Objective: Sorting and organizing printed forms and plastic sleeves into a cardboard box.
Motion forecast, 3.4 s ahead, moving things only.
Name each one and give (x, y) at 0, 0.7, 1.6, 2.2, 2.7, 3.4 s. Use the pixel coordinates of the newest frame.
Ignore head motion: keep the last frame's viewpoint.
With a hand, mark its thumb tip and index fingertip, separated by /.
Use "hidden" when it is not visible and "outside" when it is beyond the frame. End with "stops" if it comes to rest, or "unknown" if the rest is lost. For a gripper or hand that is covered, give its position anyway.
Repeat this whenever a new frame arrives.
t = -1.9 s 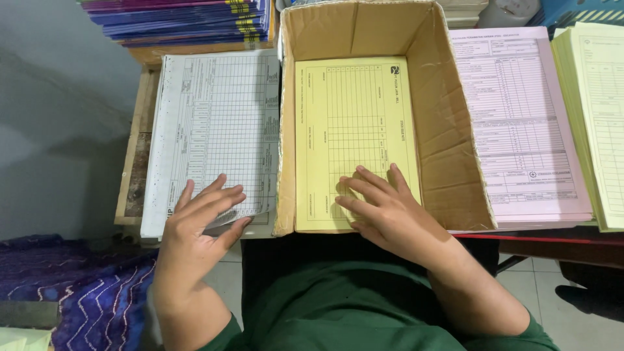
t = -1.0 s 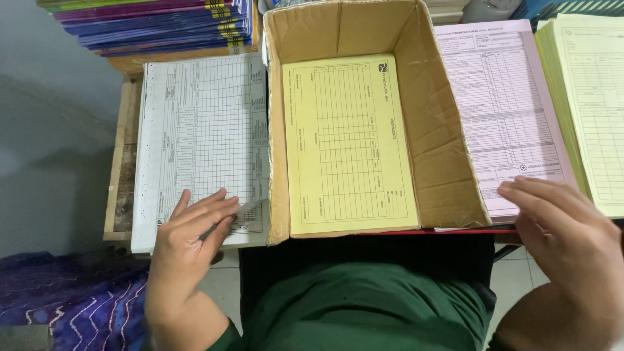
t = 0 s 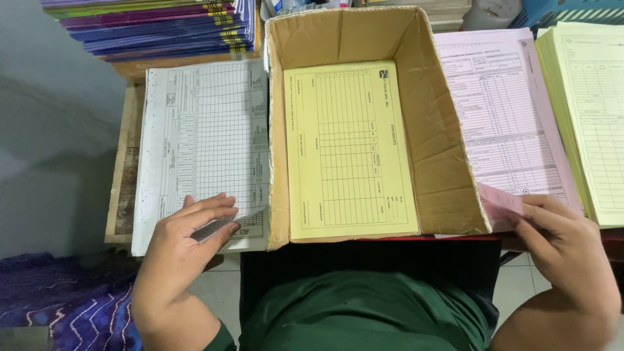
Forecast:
pink checklist form: (502, 125) (502, 123) (343, 132) (339, 145) (336, 119) (330, 79)
white NIP grid form: (204, 151) (199, 152) (196, 154) (174, 132) (333, 156) (338, 175)
left hand: (235, 231)/(238, 215) (230, 225)/(235, 212) (213, 213)/(213, 217) (153, 252)/(145, 235) (381, 269)/(391, 260) (379, 256)/(382, 251)
right hand: (519, 220)/(506, 208) (525, 212)/(510, 193) (349, 237)/(333, 223) (337, 241)/(325, 228) (359, 282)/(371, 282) (418, 303)/(404, 299)

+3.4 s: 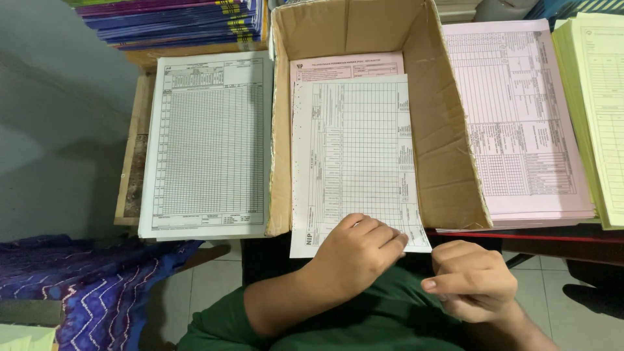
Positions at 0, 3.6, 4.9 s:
white NIP grid form: (356, 164) (328, 142) hidden
yellow form with black bar: (602, 117) (447, 111) (345, 135)
left hand: (396, 245)/(399, 240) (220, 232)/(211, 204) (231, 210)/(221, 185)
right hand: (438, 291)/(424, 287) (496, 215)/(487, 216) (418, 274)/(405, 253)

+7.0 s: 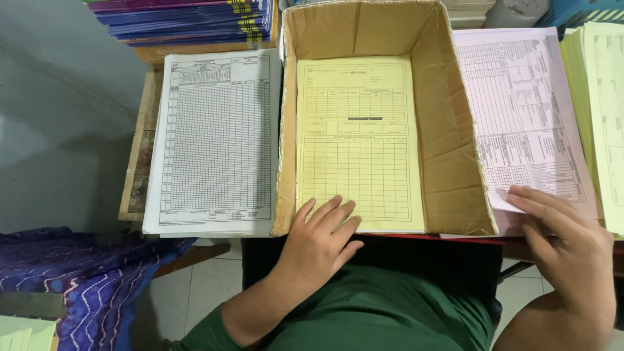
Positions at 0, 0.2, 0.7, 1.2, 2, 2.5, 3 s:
pink landscape table form: (522, 125) (520, 114) (438, 119) (359, 134) (355, 144) stops
left hand: (358, 242)/(357, 222) (364, 248)/(360, 229) (305, 274)/(303, 273) (233, 216)/(229, 207) (223, 236)/(225, 217) (217, 230)/(216, 208) (205, 209)/(193, 195)
right hand: (533, 217)/(512, 197) (564, 196)/(564, 183) (483, 217)/(468, 215) (350, 229)/(337, 215) (357, 237)/(346, 214) (352, 243)/(340, 217) (352, 242)/(343, 216)

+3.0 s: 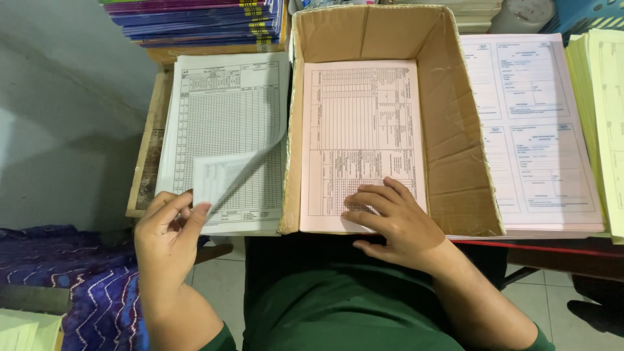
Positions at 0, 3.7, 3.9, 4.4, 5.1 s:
white dense grid form: (226, 132) (364, 151) (364, 151) hidden hidden
yellow form with emblem: (608, 117) (588, 110) (432, 125) (366, 143) (363, 146)
left hand: (210, 206)/(199, 192) (248, 234)/(245, 199) (247, 231)/(245, 197) (244, 225)/(244, 193) (240, 207)/(242, 188)
right hand: (355, 243)/(346, 217) (594, 222)/(575, 220) (417, 221)/(412, 220) (369, 244)/(361, 229) outside

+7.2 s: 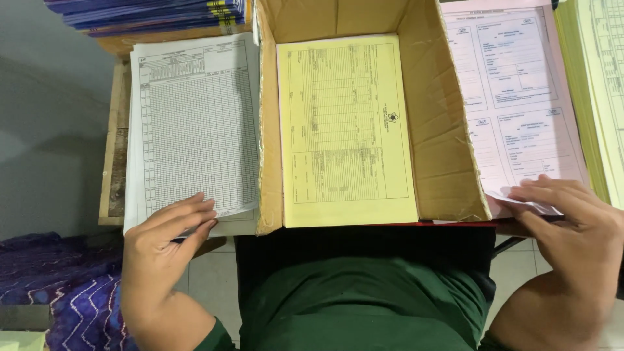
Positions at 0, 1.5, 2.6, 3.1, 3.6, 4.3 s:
pink four-panel form: (512, 105) (359, 112) (342, 133) hidden hidden hidden
white dense grid form: (195, 129) (194, 128) (191, 118) (345, 110) (345, 132) (342, 134)
left hand: (213, 224)/(214, 214) (206, 220)/(215, 207) (154, 235)/(154, 215) (370, 220)/(378, 212) (368, 230)/(374, 195) (365, 236)/(369, 174)
right hand: (521, 202)/(519, 186) (340, 227)/(327, 215) (340, 225)/(329, 206) (379, 306)/(363, 295) (447, 309)/(425, 292) (487, 293)/(473, 272)

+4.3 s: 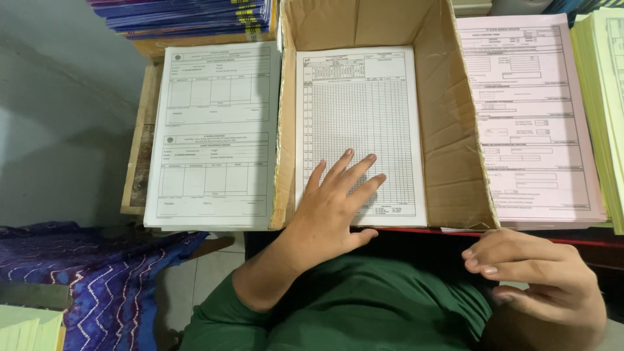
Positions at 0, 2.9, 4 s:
left hand: (375, 236)/(383, 176) (208, 213)/(207, 195) (209, 213)/(207, 191)

